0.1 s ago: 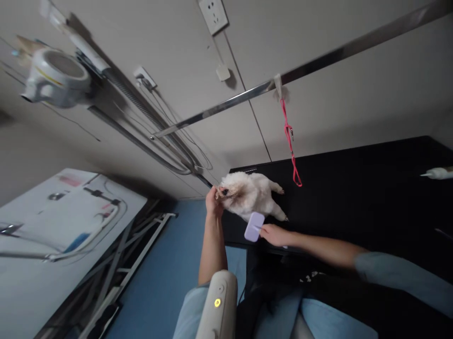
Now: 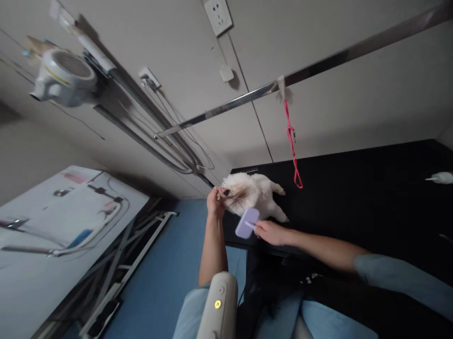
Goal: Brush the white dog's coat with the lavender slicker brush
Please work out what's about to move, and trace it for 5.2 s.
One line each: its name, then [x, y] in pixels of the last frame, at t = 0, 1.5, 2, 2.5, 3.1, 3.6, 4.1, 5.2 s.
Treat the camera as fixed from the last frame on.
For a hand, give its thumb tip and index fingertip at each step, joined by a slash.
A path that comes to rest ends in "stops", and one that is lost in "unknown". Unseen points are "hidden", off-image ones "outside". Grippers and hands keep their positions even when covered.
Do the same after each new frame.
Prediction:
lavender slicker brush: [251, 225] [246, 209] [251, 209] [281, 227] [263, 208] [226, 206] [247, 241] [317, 267]
small fluffy white dog: [249, 195] hidden hidden [238, 192] [233, 208] [217, 224] hidden [276, 203]
right hand: [251, 221]/[256, 227] [251, 219]/[253, 224] [251, 216]/[251, 221] [282, 233]/[281, 229] [261, 211]/[264, 209] [226, 204]/[228, 203] [229, 228]/[233, 230] [307, 243]/[309, 251]

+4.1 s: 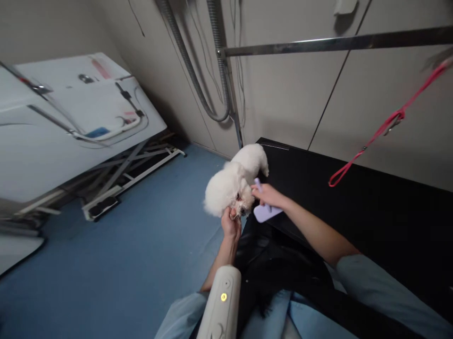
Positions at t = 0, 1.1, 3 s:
lavender slicker brush: [265, 207] [317, 257] [372, 215]
small fluffy white dog: hidden [303, 188] [331, 183]
right hand: [253, 188]/[255, 191] [317, 235]/[315, 242] [374, 202]/[376, 203]

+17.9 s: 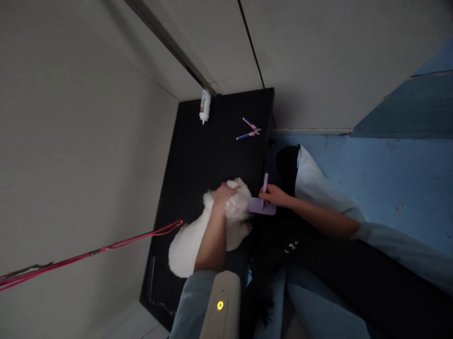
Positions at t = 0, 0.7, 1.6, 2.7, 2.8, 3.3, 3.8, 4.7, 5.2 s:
lavender slicker brush: [263, 202] [247, 189] [244, 167] [262, 195] [259, 207] [259, 211] [271, 190] [263, 186] [258, 184]
small fluffy white dog: [209, 228] [216, 235] hidden [218, 229] stops
left hand: [240, 190]/[228, 190] [245, 229]/[243, 220] unknown
right hand: [261, 193]/[263, 193] [242, 182]/[245, 181] [240, 169]/[242, 169] [259, 197]/[261, 193] [260, 201]/[262, 198] [266, 198]/[269, 196] [268, 187]/[271, 187] [263, 186]/[266, 184] [260, 184]/[263, 183]

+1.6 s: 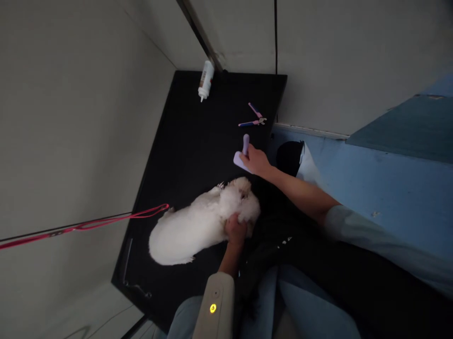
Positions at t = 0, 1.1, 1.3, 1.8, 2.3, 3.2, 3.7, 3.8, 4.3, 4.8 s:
lavender slicker brush: [243, 158] [259, 189] [253, 202] [252, 205] [267, 185] [260, 181] [255, 178] [248, 199] [251, 182] [224, 172]
right hand: [238, 160]/[240, 160] [255, 191]/[257, 188] [255, 196]/[257, 193] [261, 193]/[264, 191] [264, 182]/[267, 183] [260, 181]/[263, 179] [257, 178]/[260, 177] [252, 184]/[255, 181] [250, 181]/[253, 180] [218, 177]/[222, 174]

